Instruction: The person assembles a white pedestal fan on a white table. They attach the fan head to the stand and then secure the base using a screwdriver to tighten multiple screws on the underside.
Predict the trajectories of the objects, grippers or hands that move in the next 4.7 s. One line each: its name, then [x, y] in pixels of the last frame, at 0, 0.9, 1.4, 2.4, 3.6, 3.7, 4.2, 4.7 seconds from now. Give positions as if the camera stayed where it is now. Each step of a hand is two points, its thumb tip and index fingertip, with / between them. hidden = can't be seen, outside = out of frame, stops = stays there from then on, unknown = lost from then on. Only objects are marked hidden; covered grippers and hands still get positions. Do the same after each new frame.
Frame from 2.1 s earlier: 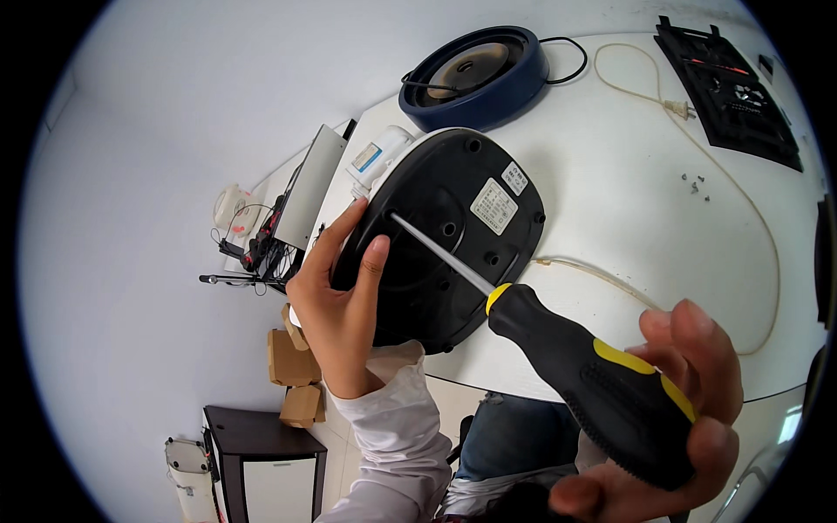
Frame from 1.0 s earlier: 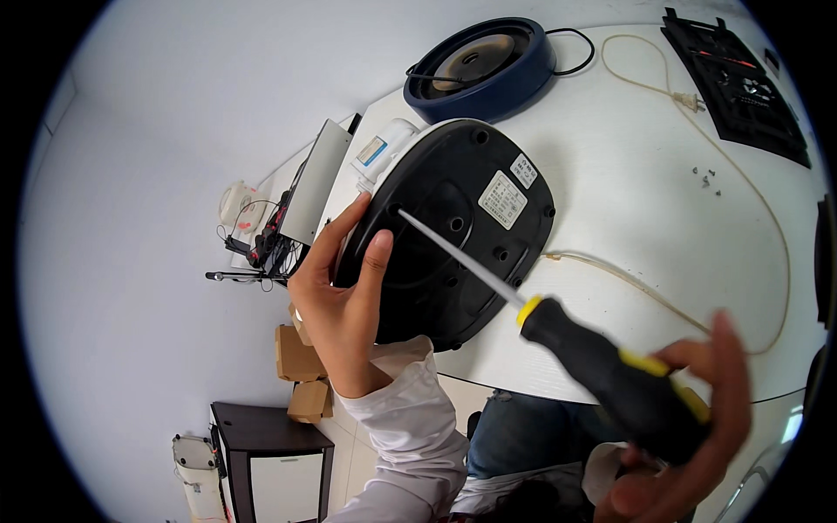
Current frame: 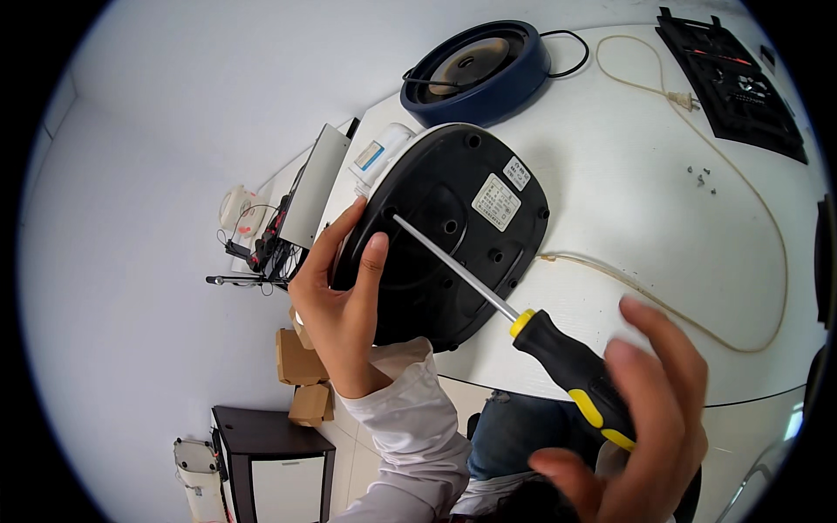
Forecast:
black and yellow screwdriver: [536, 335] [520, 353] [522, 350] [500, 334] [511, 328] [502, 335] [506, 331] [498, 348]
right hand: [545, 417]/[594, 340] [553, 410]/[562, 359] [546, 420]/[589, 393] [583, 488]/[671, 442] [565, 469]/[641, 406] [562, 447]/[606, 430] [566, 443]/[644, 441] [560, 446]/[641, 424]

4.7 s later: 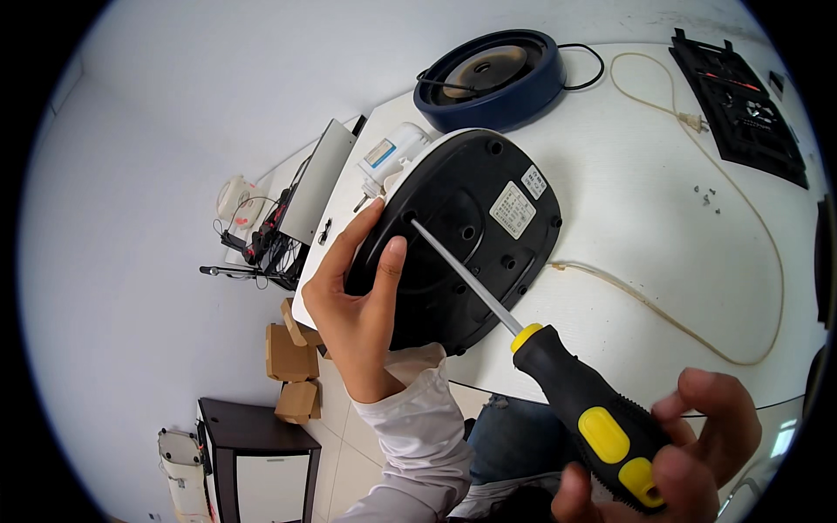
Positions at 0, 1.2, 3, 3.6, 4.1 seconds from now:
black and yellow screwdriver: [539, 352] [538, 347] [553, 359] [572, 379] [765, 338]
white fan with black-bottomed base: [458, 238] [454, 241] [455, 241] [454, 240] [472, 248]
small silver screw: hidden hidden [406, 221] [404, 225] [691, 212]
left hand: [398, 237]/[372, 205] [397, 241]/[372, 209] [396, 242]/[372, 208] [395, 240]/[370, 210] [445, 306]/[437, 248]
right hand: [589, 449]/[681, 421] [566, 473]/[640, 407] [578, 484]/[599, 482] [593, 498]/[626, 502] [764, 400]/[789, 387]

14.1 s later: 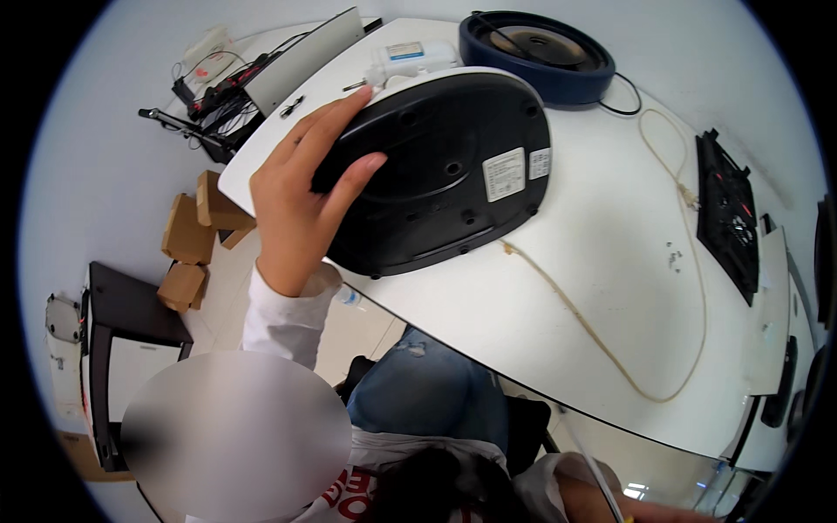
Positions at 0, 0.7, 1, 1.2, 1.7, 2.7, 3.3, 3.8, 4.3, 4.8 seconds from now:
black and yellow screwdriver: [609, 499] [610, 429] [644, 369] [676, 384] [632, 296] [616, 282] [638, 273] [631, 269] [642, 266] [677, 257]
white fan with black-bottomed base: [434, 170] [441, 170] [449, 167] [446, 164] [447, 170] [443, 168] [439, 169] [442, 168] [457, 163] [447, 164]
left hand: [383, 156]/[367, 94] [356, 146]/[352, 95] [379, 154]/[368, 93] [382, 157]/[370, 96] [372, 146]/[357, 92] [367, 146]/[348, 91] [358, 145]/[345, 94] [369, 147]/[352, 92] [367, 151]/[361, 95] [370, 147]/[367, 92]

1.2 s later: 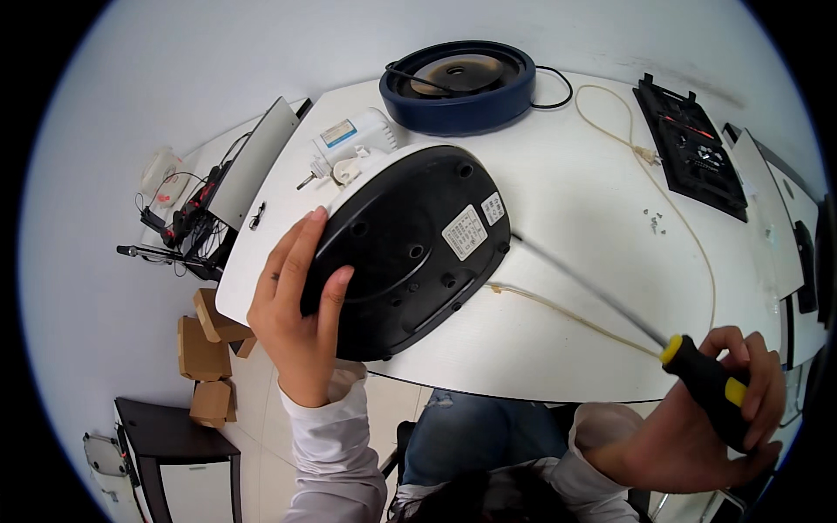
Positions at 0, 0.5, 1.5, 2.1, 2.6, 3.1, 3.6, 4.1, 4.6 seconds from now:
black and yellow screwdriver: [681, 357] [610, 302] [589, 299] [598, 297] [594, 289] [605, 280] [631, 267] stops
left hand: [349, 263]/[317, 214] [336, 257]/[305, 213] [332, 260]/[297, 214] [324, 261]/[296, 217] [334, 258]/[301, 214] [335, 260]/[309, 214] [335, 256]/[313, 210] [336, 252]/[310, 211] [326, 250]/[302, 207]
right hand: [767, 443]/[752, 440] [743, 400]/[691, 434] [709, 392]/[682, 344] [643, 480]/[688, 340] [609, 465]/[691, 363] [599, 387]/[660, 354] [640, 395]/[692, 343] [634, 386]/[735, 313] [639, 385]/[694, 312]

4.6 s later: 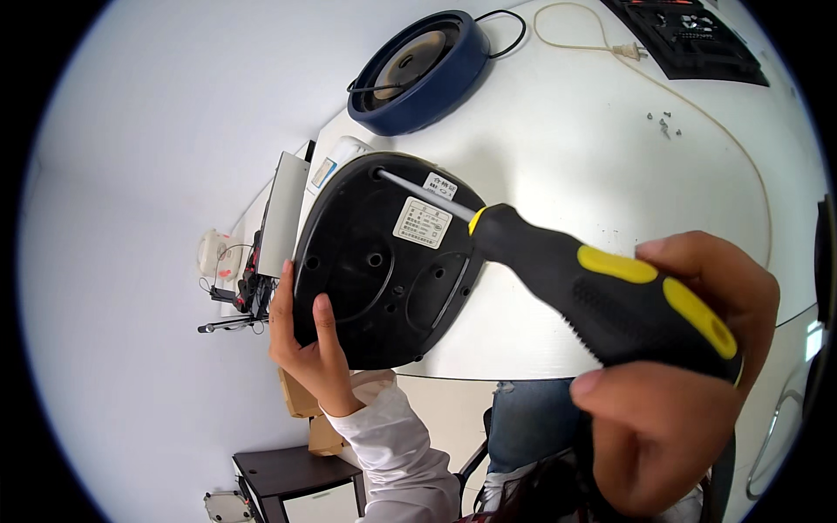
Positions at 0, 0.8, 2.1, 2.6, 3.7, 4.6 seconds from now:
black and yellow screwdriver: [504, 235] [492, 260] [494, 275] [487, 273] [485, 273] [493, 263]
right hand: [567, 384]/[646, 261] [533, 402]/[614, 273] [562, 366]/[590, 323] [539, 404]/[573, 375] [573, 358]/[577, 284] [574, 393]/[632, 254]

